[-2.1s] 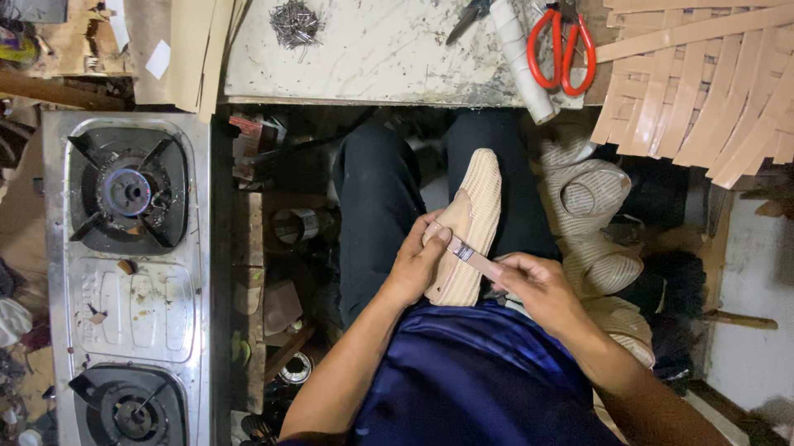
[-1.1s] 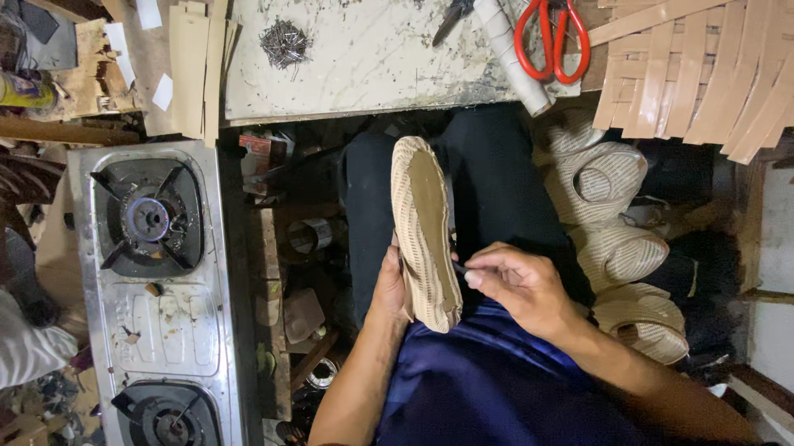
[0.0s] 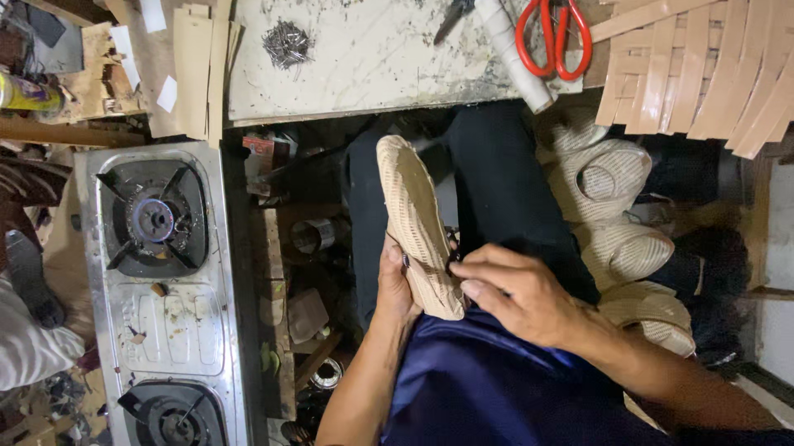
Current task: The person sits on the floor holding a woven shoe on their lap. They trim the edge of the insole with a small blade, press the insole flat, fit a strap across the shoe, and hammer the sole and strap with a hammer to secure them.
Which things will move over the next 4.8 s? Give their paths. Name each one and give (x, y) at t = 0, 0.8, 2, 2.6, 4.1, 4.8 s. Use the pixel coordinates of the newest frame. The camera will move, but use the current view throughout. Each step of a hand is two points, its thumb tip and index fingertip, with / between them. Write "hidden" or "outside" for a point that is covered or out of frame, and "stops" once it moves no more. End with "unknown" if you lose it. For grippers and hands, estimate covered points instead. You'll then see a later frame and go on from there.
cream woven shoe: (418, 228) (422, 231) (448, 261) (450, 242) (376, 209) (370, 194)
tan strap with buckle: (432, 268) (440, 278) (450, 303) (454, 286) (412, 245) (418, 232)
red-handled scissors: (553, 25) (553, 25) (553, 25) (553, 25) (595, 15) (487, 277)
left hand: (395, 249)/(415, 207) (401, 259)/(422, 209) (438, 303)/(414, 244) (439, 276)/(432, 225) (389, 247)/(358, 202) (393, 235)/(349, 195)
right hand: (465, 291)/(455, 265) (471, 276)/(469, 277) (474, 310)/(473, 310) (502, 269)/(495, 262) (581, 40)/(588, 27) (484, 296)/(493, 264)

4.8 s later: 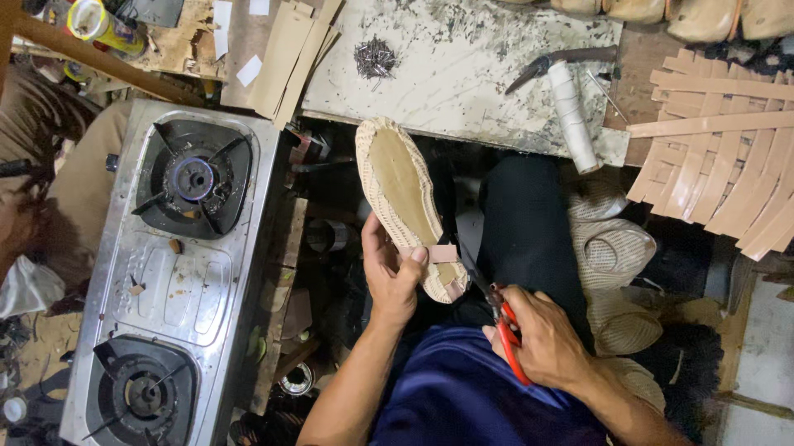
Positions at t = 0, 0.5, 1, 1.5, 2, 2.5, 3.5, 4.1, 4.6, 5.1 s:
cream woven shoe: (407, 208) (407, 211) (417, 217) (484, 220) (481, 219) (484, 206) (480, 210) (488, 205) stops
tan strap with buckle: (442, 254) (444, 260) (449, 267) (446, 245) (444, 226) (447, 211) (448, 210) (456, 208) (458, 206) (461, 217)
red-handled scissors: (496, 312) (486, 310) (490, 318) (629, 141) (619, 104) (631, 116) stops
hammer with white-wrapped handle: (568, 105) (568, 105) (568, 105) (568, 105) (568, 105) (583, 113) (501, 260) (524, 295) (509, 265) (512, 244)
left hand: (420, 250)/(384, 204) (424, 258)/(385, 211) (431, 265)/(395, 215) (444, 270)/(456, 222) (436, 234)/(440, 204) (437, 205)/(442, 194) (447, 248)/(430, 200) (448, 241)/(436, 196) (452, 243)/(437, 198) (454, 245)/(437, 200)
right hand: (485, 332)/(500, 303) (477, 331)/(488, 297) (479, 328)/(498, 324) (603, 168)/(635, 165) (598, 123)/(619, 107) (568, 153)/(588, 121) (490, 277)/(496, 245) (498, 290)/(503, 258) (505, 280)/(504, 268) (505, 274)/(506, 255)

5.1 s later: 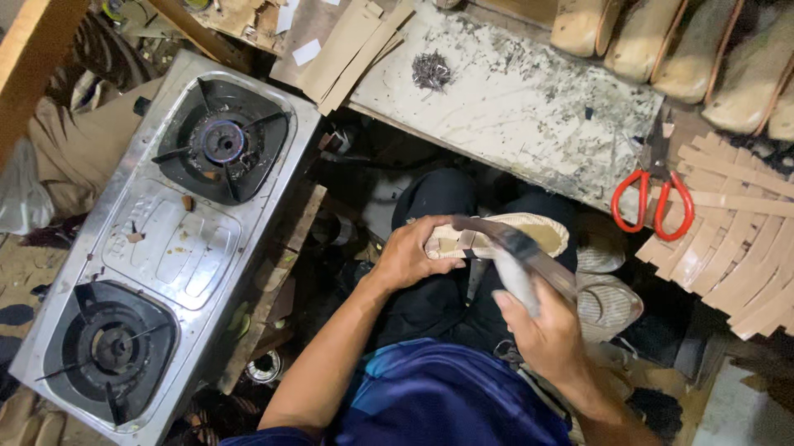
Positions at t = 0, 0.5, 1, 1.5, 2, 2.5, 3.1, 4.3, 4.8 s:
hammer with white-wrapped handle: (519, 275) (596, 369) (554, 286) (552, 277) stops
left hand: (457, 265)/(450, 217) (454, 261)/(446, 214) (440, 252)/(437, 215) (349, 98)/(337, 90) (356, 102)/(339, 96) (334, 90)/(320, 82) (312, 112)/(307, 114) (350, 109)/(344, 105) (367, 83)/(363, 93)
right hand: (503, 302)/(506, 285) (543, 335)/(547, 340) (529, 305)/(536, 295) (530, 295)/(537, 281) stops

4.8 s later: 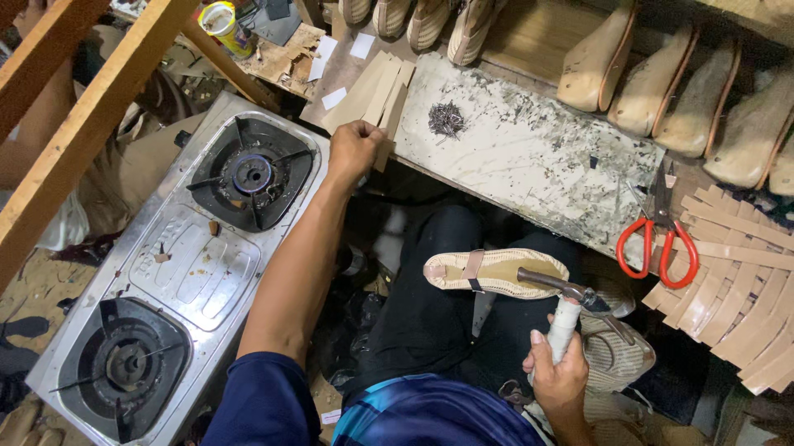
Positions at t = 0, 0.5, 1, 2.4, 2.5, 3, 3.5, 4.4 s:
hammer with white-wrapped handle: (564, 322) (565, 322) (566, 319) (571, 321) (571, 321) (574, 327) (575, 295) (590, 258)
narrow cardboard strip: (392, 109) (397, 100) (396, 98) (244, 162) (234, 160) (453, 287) (480, 317) (500, 270)
left hand: (388, 127)/(384, 135) (393, 131)/(378, 125) (393, 126)/(386, 130) (243, 187)/(228, 177) (241, 181)/(227, 175) (382, 302)/(383, 296) (424, 318)/(426, 318) (444, 260)/(452, 245)
right hand: (535, 334)/(548, 319) (536, 335)/(548, 320) (535, 334)/(549, 318) (543, 333)/(554, 316) (543, 332)/(555, 317) (535, 349)/(553, 332) (542, 317)/(560, 301) (558, 274)/(577, 262)

